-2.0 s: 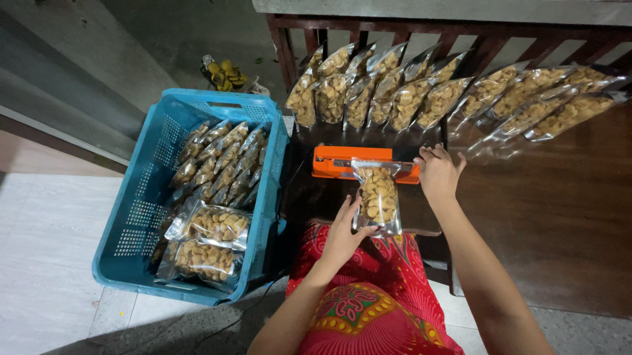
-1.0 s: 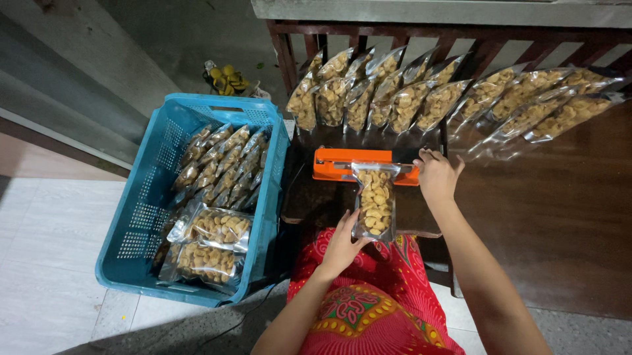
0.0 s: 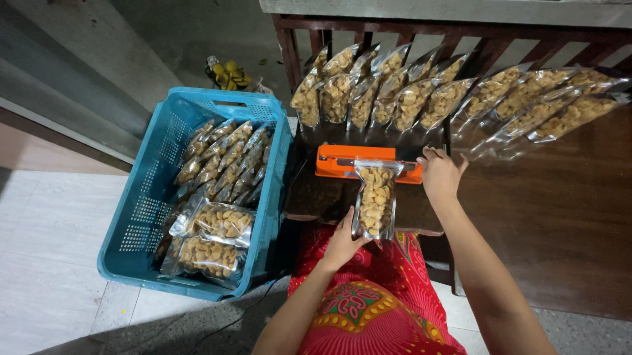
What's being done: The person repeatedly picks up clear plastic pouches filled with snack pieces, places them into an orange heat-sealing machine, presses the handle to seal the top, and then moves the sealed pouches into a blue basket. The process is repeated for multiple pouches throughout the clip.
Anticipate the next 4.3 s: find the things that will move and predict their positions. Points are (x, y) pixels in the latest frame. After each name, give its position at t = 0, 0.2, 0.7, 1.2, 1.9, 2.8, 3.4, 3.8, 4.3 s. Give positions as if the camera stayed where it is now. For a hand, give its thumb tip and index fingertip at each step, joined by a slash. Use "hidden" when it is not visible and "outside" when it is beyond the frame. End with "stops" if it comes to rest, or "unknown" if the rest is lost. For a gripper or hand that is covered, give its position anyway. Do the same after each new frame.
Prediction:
left hand: (371, 238)/(350, 206) (371, 240)/(351, 206) (376, 236)/(357, 201) (383, 230)/(372, 197) (379, 229)/(367, 191) (365, 203)/(371, 199) (355, 202)/(372, 201) (368, 210)/(366, 202) (370, 217)/(368, 205)
right hand: (422, 160)/(426, 151) (422, 159)/(426, 151) (421, 159)/(425, 150) (421, 159)/(426, 149) (421, 157)/(426, 149) (421, 157)/(426, 149) (421, 158)/(426, 150) (421, 161)/(426, 151) (436, 163)/(438, 143)

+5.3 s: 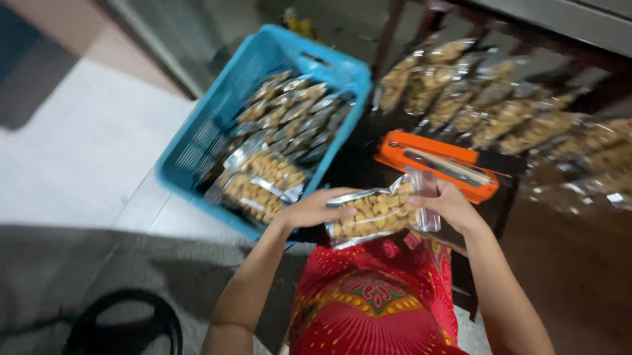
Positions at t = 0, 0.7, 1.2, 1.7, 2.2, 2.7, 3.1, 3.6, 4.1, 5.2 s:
clear snack pouch: (380, 212) (294, 135) (276, 145) (279, 145) (282, 136) (295, 132) stops
clear snack pouch: (594, 164) (594, 164) (594, 164) (594, 164) (594, 164) (594, 164) (594, 164) (616, 161) (596, 180) (434, 211)
left hand: (354, 215)/(363, 194) (291, 175)/(279, 158) (282, 176)/(274, 172) (279, 178)/(274, 171) (281, 173)/(279, 166) (372, 161)/(366, 161) (524, 172)/(549, 152) (594, 186)/(613, 158) (604, 202)/(605, 149) (451, 209)/(445, 199)
right hand: (411, 200)/(410, 184) (295, 169)/(307, 133) (284, 160)/(280, 127) (296, 167)/(284, 133) (302, 165)/(294, 141) (492, 153)/(489, 155) (629, 189)/outside outside outside (491, 201)/(503, 197)

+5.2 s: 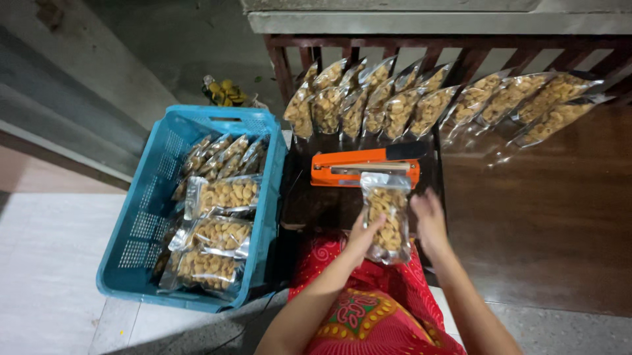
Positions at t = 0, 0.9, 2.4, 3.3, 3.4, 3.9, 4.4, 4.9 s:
clear snack pouch: (386, 217) (373, 209) stops
left hand: (384, 217)/(380, 208) (367, 205)/(364, 195) (364, 243)/(354, 218) (365, 242)/(355, 218) (364, 242)/(356, 218) (367, 253)/(355, 215) (365, 248)/(346, 216) (366, 242)/(349, 207)
right hand: (415, 196)/(426, 187) (420, 159)/(425, 162) (415, 163)/(418, 165) (397, 172)/(415, 170) stops

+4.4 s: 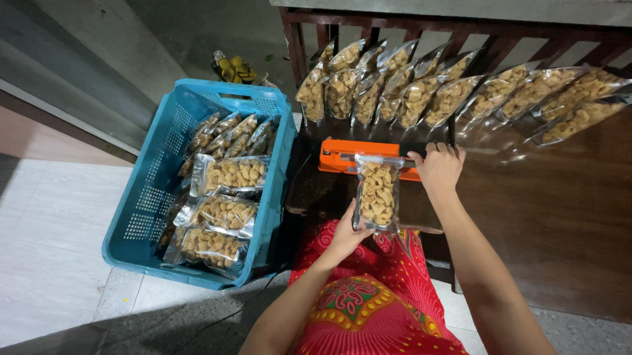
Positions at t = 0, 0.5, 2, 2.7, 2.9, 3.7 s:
left hand: (372, 230)/(355, 197) (374, 224)/(360, 188) (365, 210)/(364, 184) (363, 209)/(366, 182) (363, 207)/(367, 182) (358, 192)/(365, 182)
right hand: (411, 155)/(431, 154) (412, 155)/(432, 153) (428, 180)/(426, 154) (426, 182)/(426, 154) (426, 182)/(427, 156) (433, 155)/(432, 150)

